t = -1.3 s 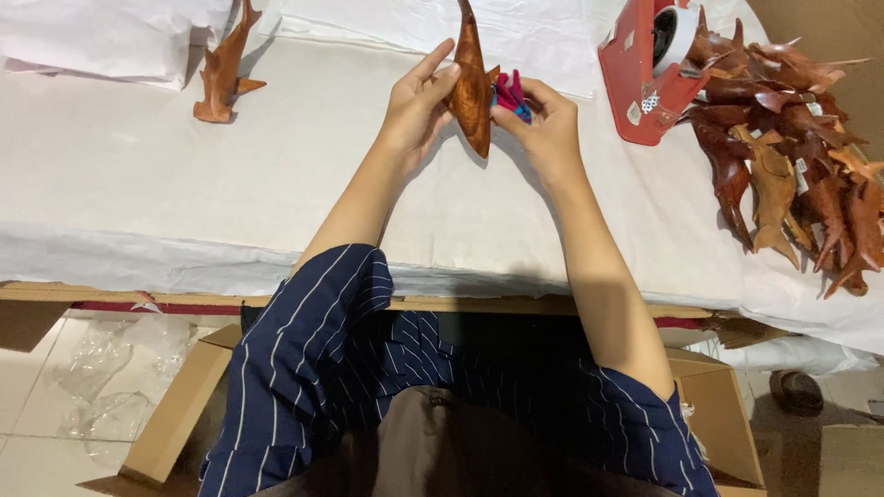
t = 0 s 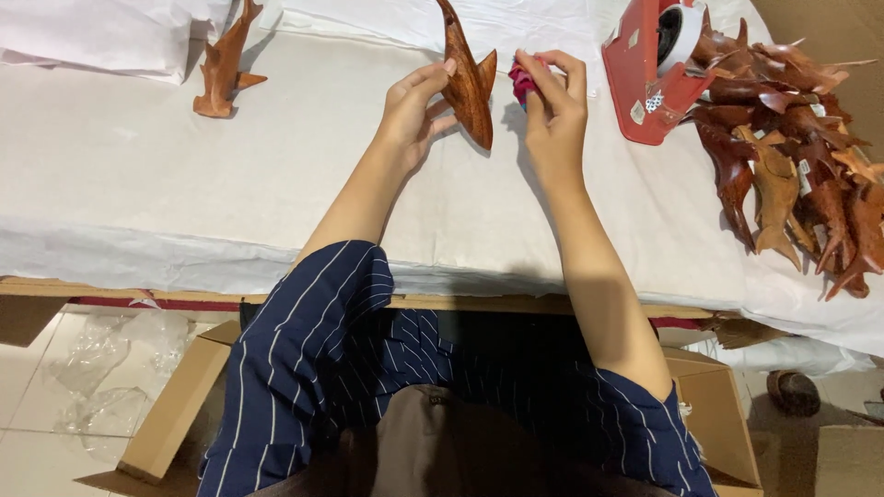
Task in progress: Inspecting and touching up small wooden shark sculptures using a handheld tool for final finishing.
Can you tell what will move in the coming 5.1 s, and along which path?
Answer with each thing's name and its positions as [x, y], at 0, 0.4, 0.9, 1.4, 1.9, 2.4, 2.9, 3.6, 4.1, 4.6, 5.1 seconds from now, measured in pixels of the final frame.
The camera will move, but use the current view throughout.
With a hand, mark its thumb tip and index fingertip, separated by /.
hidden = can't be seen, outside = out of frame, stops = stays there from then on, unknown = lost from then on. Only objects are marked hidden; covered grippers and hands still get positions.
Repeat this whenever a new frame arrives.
carved wooden shark: [467, 80] [472, 79] [462, 77] [413, 48] [461, 65] [457, 69] [470, 104] [479, 132] [468, 99] [486, 128] [471, 71]
pink and blue cloth: [522, 81] [503, 89] [469, 110] [491, 102] [511, 103] [537, 74] [516, 90] [582, 66] [500, 105] [585, 74] [516, 84]
left hand: [453, 68]/[454, 67] [464, 71]/[461, 62] [455, 65]/[450, 63] [386, 34]/[398, 38] [447, 52]/[441, 43] [445, 54]/[438, 43] [475, 78]/[486, 78] [492, 111]/[502, 114] [466, 78]/[479, 83] [490, 107]/[506, 113] [482, 89]/[475, 47]
right hand: [539, 92]/[520, 53] [517, 95]/[500, 66] [484, 114]/[465, 100] [495, 94]/[492, 80] [487, 102]/[488, 110] [540, 71]/[538, 48] [527, 91]/[511, 65] [590, 75]/[588, 39] [515, 114]/[492, 95] [586, 67]/[608, 54] [530, 89]/[523, 65]

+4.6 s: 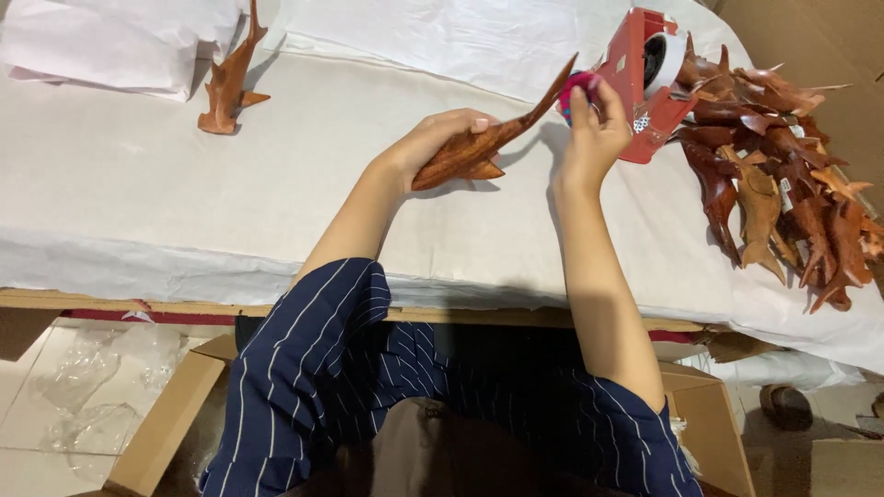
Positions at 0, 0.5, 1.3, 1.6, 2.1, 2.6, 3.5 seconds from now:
carved wooden shark: [483, 144] [469, 90] [487, 114] [494, 118] [493, 110] [501, 122] [492, 124]
pink and blue cloth: [576, 94] [512, 103] [534, 94] [563, 93] [566, 88] [567, 109] [602, 89]
left hand: [487, 124]/[502, 129] [479, 107]/[473, 68] [496, 127]/[484, 72] [492, 134]/[490, 88] [484, 132]/[481, 97] [492, 123]/[492, 115] [494, 139]/[486, 119]
right hand: [577, 88]/[597, 76] [525, 108]/[518, 85] [549, 104]/[543, 84] [570, 99]/[555, 76] [561, 89]/[551, 77] [536, 107]/[552, 104] [581, 79]/[587, 82]

